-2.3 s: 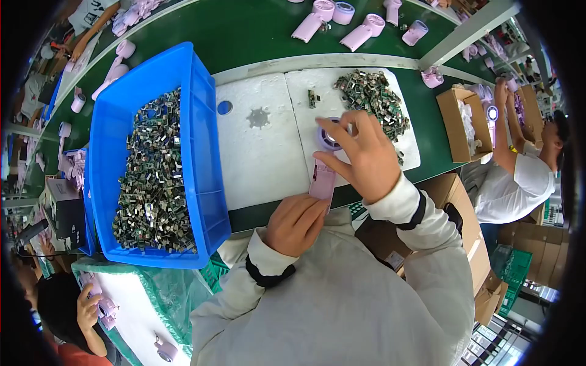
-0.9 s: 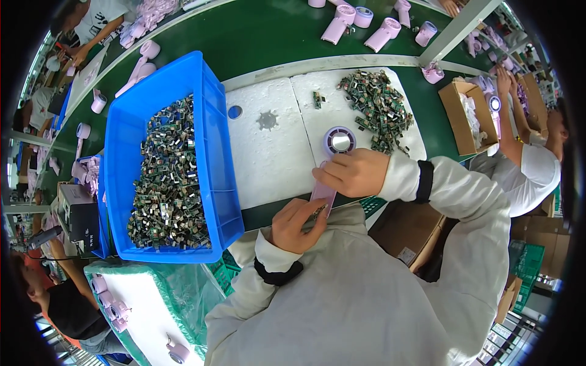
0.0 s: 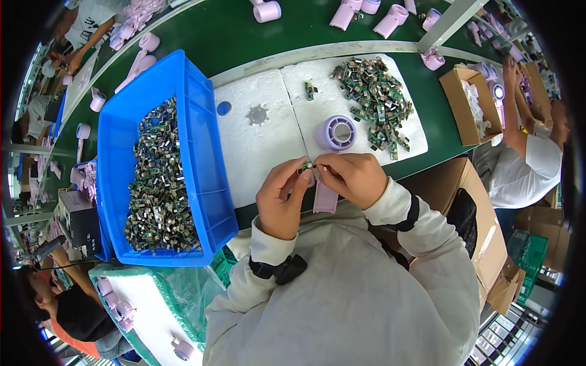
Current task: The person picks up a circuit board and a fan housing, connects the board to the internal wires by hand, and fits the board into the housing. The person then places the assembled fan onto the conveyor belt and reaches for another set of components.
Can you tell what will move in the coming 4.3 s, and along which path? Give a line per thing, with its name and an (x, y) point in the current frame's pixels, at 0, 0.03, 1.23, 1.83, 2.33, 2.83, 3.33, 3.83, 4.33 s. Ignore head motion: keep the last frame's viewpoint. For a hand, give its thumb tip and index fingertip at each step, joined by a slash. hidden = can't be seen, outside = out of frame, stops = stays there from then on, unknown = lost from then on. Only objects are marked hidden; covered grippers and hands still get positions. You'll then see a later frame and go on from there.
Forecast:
pink handheld fan housing: (331, 163) (332, 163) (331, 178) (331, 162) (332, 162) (329, 164) (330, 157) (352, 62) outside
small green circuit board: (306, 167) (306, 166) (316, 185) (311, 166) (314, 168) (312, 168) (323, 158) (343, 43) hidden
left hand: (305, 175)/(303, 157) (306, 176)/(304, 157) (307, 194)/(315, 181) (307, 176)/(308, 160) (309, 177)/(311, 161) (310, 180)/(311, 162) (313, 165)/(314, 144) (313, 96)/(310, 93) (319, 172)/(328, 156)
right hand: (323, 171)/(320, 163) (324, 171)/(320, 163) (326, 188)/(327, 177) (330, 170)/(328, 163) (328, 169)/(329, 161) (324, 172)/(327, 165) (333, 163)/(338, 157) (363, 41)/(348, 42) outside

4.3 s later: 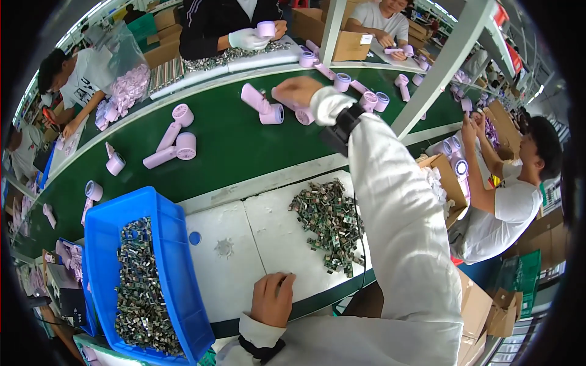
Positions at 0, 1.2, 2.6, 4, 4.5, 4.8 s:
pink handheld fan housing: (297, 107) (327, 108) hidden hidden hidden hidden
pink handheld fan housing: (263, 105) (311, 100) (284, 276) (283, 282) (281, 282) (276, 282)
small green circuit board: hidden (295, 293) (272, 327) (259, 282) (265, 286) (257, 283)
left hand: (287, 289)/(293, 278) (294, 299)/(301, 282) (280, 316)/(279, 312) (260, 291)/(258, 274) (263, 296)/(260, 281) (255, 290)/(251, 275)
right hand: (275, 95)/(274, 94) (306, 63)/(316, 60) (285, 293)/(273, 282) (275, 287)/(272, 284) (275, 292)/(273, 288) (274, 293)/(268, 287)

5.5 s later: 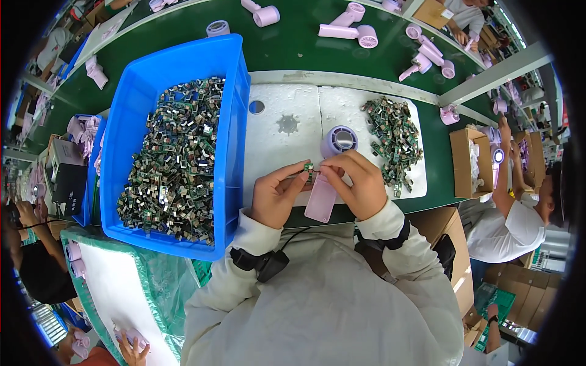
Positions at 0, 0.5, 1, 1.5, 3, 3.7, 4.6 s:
pink handheld fan housing: (331, 174) (330, 173) (331, 173) (334, 174) (381, 91) (400, 54) (400, 54)
pink handheld fan housing: (350, 34) (350, 34) (350, 34) (350, 34) (350, 34) (400, 48) (345, 176)
small green circuit board: (309, 168) (310, 168) (309, 168) (313, 170) (384, 69) (391, 45) (391, 45)
small green circuit board: hidden hidden hidden hidden hidden (368, 155) (302, 150)
left hand: (305, 177)/(309, 162) (305, 176)/(310, 161) (305, 174)/(308, 160) (303, 178)/(307, 161) (350, 157)/(353, 141) (358, 165)/(362, 152) (303, 155)/(299, 141)
right hand: (324, 181)/(323, 169) (327, 180)/(323, 169) (322, 170)/(324, 162) (324, 175)/(326, 167) (387, 83)/(378, 82) (406, 47)/(418, 41) (348, 188)/(353, 172)

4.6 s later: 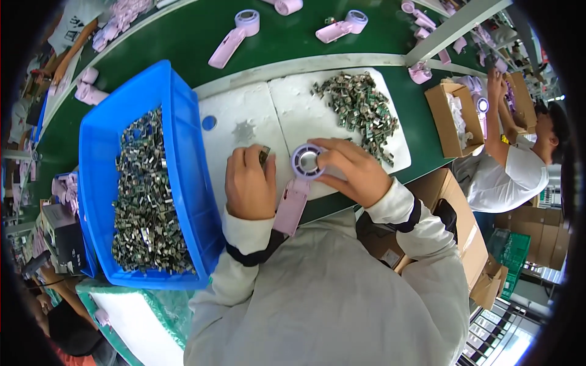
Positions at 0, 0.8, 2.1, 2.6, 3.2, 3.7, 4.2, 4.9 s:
pink handheld fan housing: (299, 186) (291, 183) (300, 180) (302, 192) (307, 196) (310, 195) (306, 195) (310, 191)
small green circuit board: (265, 156) (279, 223) (258, 180) (259, 181) (260, 183) (276, 186) (277, 187) (274, 194)
left hand: (267, 160)/(259, 147) (289, 220)/(291, 210) (279, 194)/(275, 190) (275, 191)/(271, 192) (259, 185)/(255, 177) (280, 194)/(276, 178) (281, 193)/(280, 176) (281, 196)/(277, 182)
right hand: (321, 183)/(321, 167) (295, 198)/(286, 186) (293, 187)/(282, 172) (288, 195)/(286, 185) (290, 194)/(288, 188) (298, 190)/(297, 181) (296, 191)/(292, 184) (293, 192)/(289, 184)

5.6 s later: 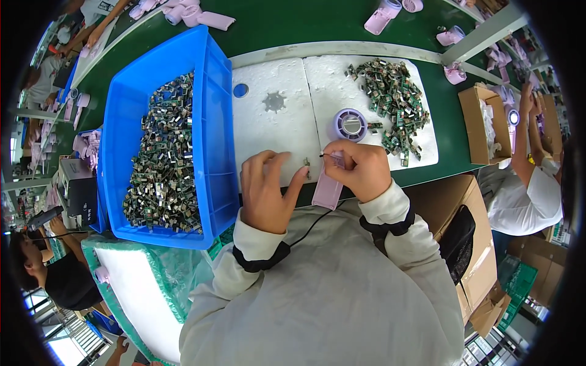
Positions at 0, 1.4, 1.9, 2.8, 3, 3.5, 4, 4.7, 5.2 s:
pink handheld fan housing: (339, 158) (340, 163) (341, 157) (346, 153) (351, 155) (362, 156) (380, 137) outside outside
pink handheld fan housing: (383, 16) (383, 16) (383, 16) (383, 16) (383, 16) (383, 16) (383, 16) (383, 16) (464, 29)
small green circuit board: (307, 167) (321, 157) (324, 157) (329, 154) (336, 154) (343, 157) (351, 135) outside outside
small green circuit board: (375, 126) (375, 126) (375, 126) (375, 126) (375, 126) (375, 126) (375, 126) (375, 126) (380, 147)
left hand: (300, 175)/(292, 156) (310, 167)/(315, 153) (314, 172)/(321, 160) (312, 169)/(317, 151) (313, 170)/(324, 157) (316, 173)/(322, 158) (310, 162)/(313, 144) (353, 156)/(359, 139) (367, 154)/(373, 140)
right hand: (328, 161)/(330, 152) (331, 165)/(332, 156) (332, 167)/(331, 156) (338, 162)/(337, 152) (342, 167)/(341, 158) (343, 169)/(341, 160) (335, 151)/(338, 142) (376, 11)/(380, 6) (416, 39)/(423, 38)

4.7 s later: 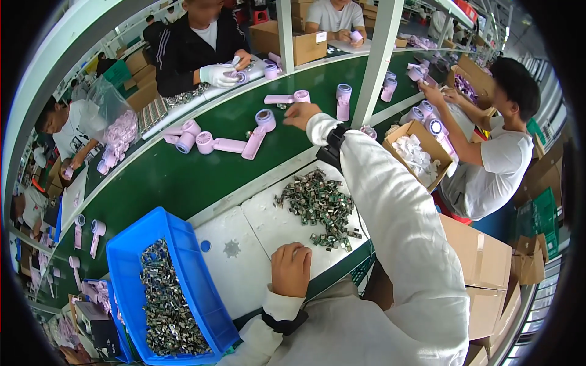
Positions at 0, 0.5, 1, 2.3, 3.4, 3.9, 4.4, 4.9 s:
pink handheld fan housing: (343, 102) (344, 104) (347, 110) (284, 254) (280, 259) (286, 265) (290, 268) (284, 266)
small green circuit board: (317, 240) (323, 246) (285, 263) (262, 288) (257, 270) (264, 275) (271, 280) (262, 274)
left hand: (310, 260)/(308, 247) (320, 254)/(318, 242) (287, 268)/(286, 259) (268, 292)/(260, 279) (262, 277)/(255, 263) (267, 282)/(262, 268) (274, 287)/(272, 274) (266, 281)/(263, 268)
right hand: (284, 123)/(286, 114) (330, 120)/(335, 115) (335, 129)/(333, 120) (288, 276)/(273, 267) (273, 268)/(269, 262) (276, 273)/(273, 267) (285, 277)/(280, 270) (279, 274)/(271, 267)

